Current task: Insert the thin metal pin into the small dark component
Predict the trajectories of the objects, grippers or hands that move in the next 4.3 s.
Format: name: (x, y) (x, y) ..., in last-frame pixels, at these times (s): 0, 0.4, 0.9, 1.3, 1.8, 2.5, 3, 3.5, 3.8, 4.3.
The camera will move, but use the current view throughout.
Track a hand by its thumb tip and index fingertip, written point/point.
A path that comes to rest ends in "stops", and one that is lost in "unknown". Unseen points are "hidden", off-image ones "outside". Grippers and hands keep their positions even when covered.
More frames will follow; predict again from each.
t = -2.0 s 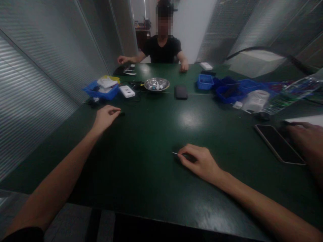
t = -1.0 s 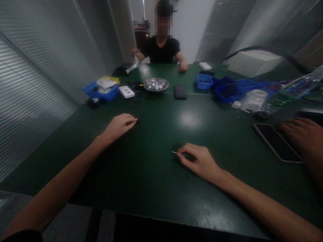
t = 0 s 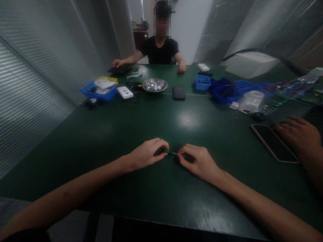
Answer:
small black oval casing: (167, 151) (167, 152) (164, 154) (165, 153) (125, 120) (116, 118) stops
tiny green circuit board: (167, 151) (166, 152) (157, 152) (157, 153) (157, 155) (157, 154) (119, 117) (114, 117) stops
left hand: (166, 155)/(169, 151) (167, 158)/(171, 152) (159, 157)/(170, 153) (166, 159)/(172, 154) (124, 123)/(126, 119) (155, 157)/(157, 154) (120, 122)/(119, 121) (113, 117)/(112, 117) stops

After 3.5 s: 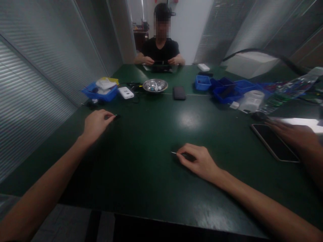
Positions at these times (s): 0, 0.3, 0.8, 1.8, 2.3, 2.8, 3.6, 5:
small black oval casing: (117, 118) (117, 118) (117, 118) (118, 117) (118, 115) (117, 115) (115, 115) (171, 154)
left hand: (114, 117)/(113, 117) (117, 117)/(115, 118) (115, 116)/(115, 116) (120, 119)/(117, 118) (118, 118)/(117, 113) (117, 117)/(119, 115) (117, 117)/(115, 111) (174, 159)/(176, 156)

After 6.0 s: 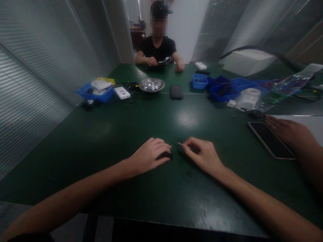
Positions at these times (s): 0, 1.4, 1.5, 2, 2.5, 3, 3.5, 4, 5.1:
small black oval casing: (168, 156) (106, 120) (106, 120) (106, 120) (106, 120) (106, 121) (108, 120) (110, 124) (110, 124)
left hand: (168, 159)/(170, 155) (98, 120)/(97, 120) (99, 120)/(97, 119) (100, 118)/(102, 115) (103, 119)/(105, 117) (105, 121)/(105, 120) (107, 120)/(108, 121) (106, 122)/(109, 120) (102, 119)/(102, 116)

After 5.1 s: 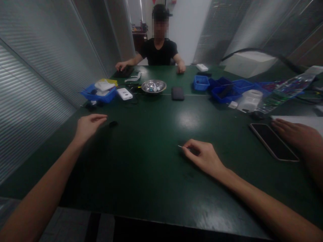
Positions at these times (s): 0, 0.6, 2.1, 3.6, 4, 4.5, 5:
thin metal pin tool: (181, 147) (181, 147) (181, 146) (180, 148) (179, 154) (178, 156) (176, 154)
small black oval casing: (113, 124) (113, 124) (116, 124) (135, 131) (171, 154) stops
left hand: (106, 119)/(106, 116) (112, 122)/(114, 120) (115, 125)/(117, 123) (135, 134)/(135, 131) (174, 161)/(180, 148) stops
right hand: (184, 149)/(184, 152) (184, 148)/(184, 151) (186, 149)/(184, 151) (184, 150)/(183, 152) (182, 155)/(182, 158) (183, 158)/(183, 160) (180, 157)/(180, 160)

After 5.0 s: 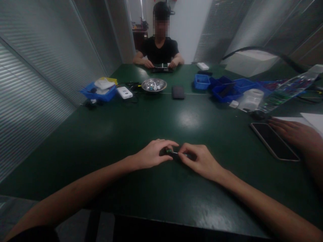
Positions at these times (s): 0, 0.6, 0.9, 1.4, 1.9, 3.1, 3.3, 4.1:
small black oval casing: (171, 153) (169, 154) (170, 155) (119, 119) (114, 120) (115, 120) (116, 119) (147, 135)
tiny green circuit board: (169, 151) (164, 153) (162, 154) (130, 134) (109, 122) hidden hidden hidden
left hand: (173, 160)/(179, 147) (173, 161)/(180, 146) (168, 160)/(178, 148) (119, 122)/(121, 113) (109, 122)/(105, 122) (115, 121)/(114, 117) (115, 120)/(115, 118) (146, 136)/(147, 135)

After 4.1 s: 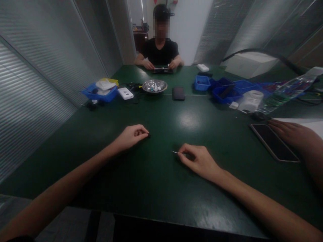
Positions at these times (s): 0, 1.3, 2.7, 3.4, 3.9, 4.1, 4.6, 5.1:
thin metal pin tool: (176, 153) (176, 150) (184, 145) stops
small black oval casing: (148, 135) (167, 155) (116, 121) stops
left hand: (148, 136)/(148, 135) (168, 160)/(175, 144) (111, 119)/(112, 114) (110, 118)/(109, 117) (115, 119)/(115, 116) (118, 121)/(117, 117) (116, 121)/(115, 118) (116, 121)/(114, 118)
right hand: (180, 155)/(180, 157) (180, 151)/(180, 155) (188, 147)/(187, 150) stops

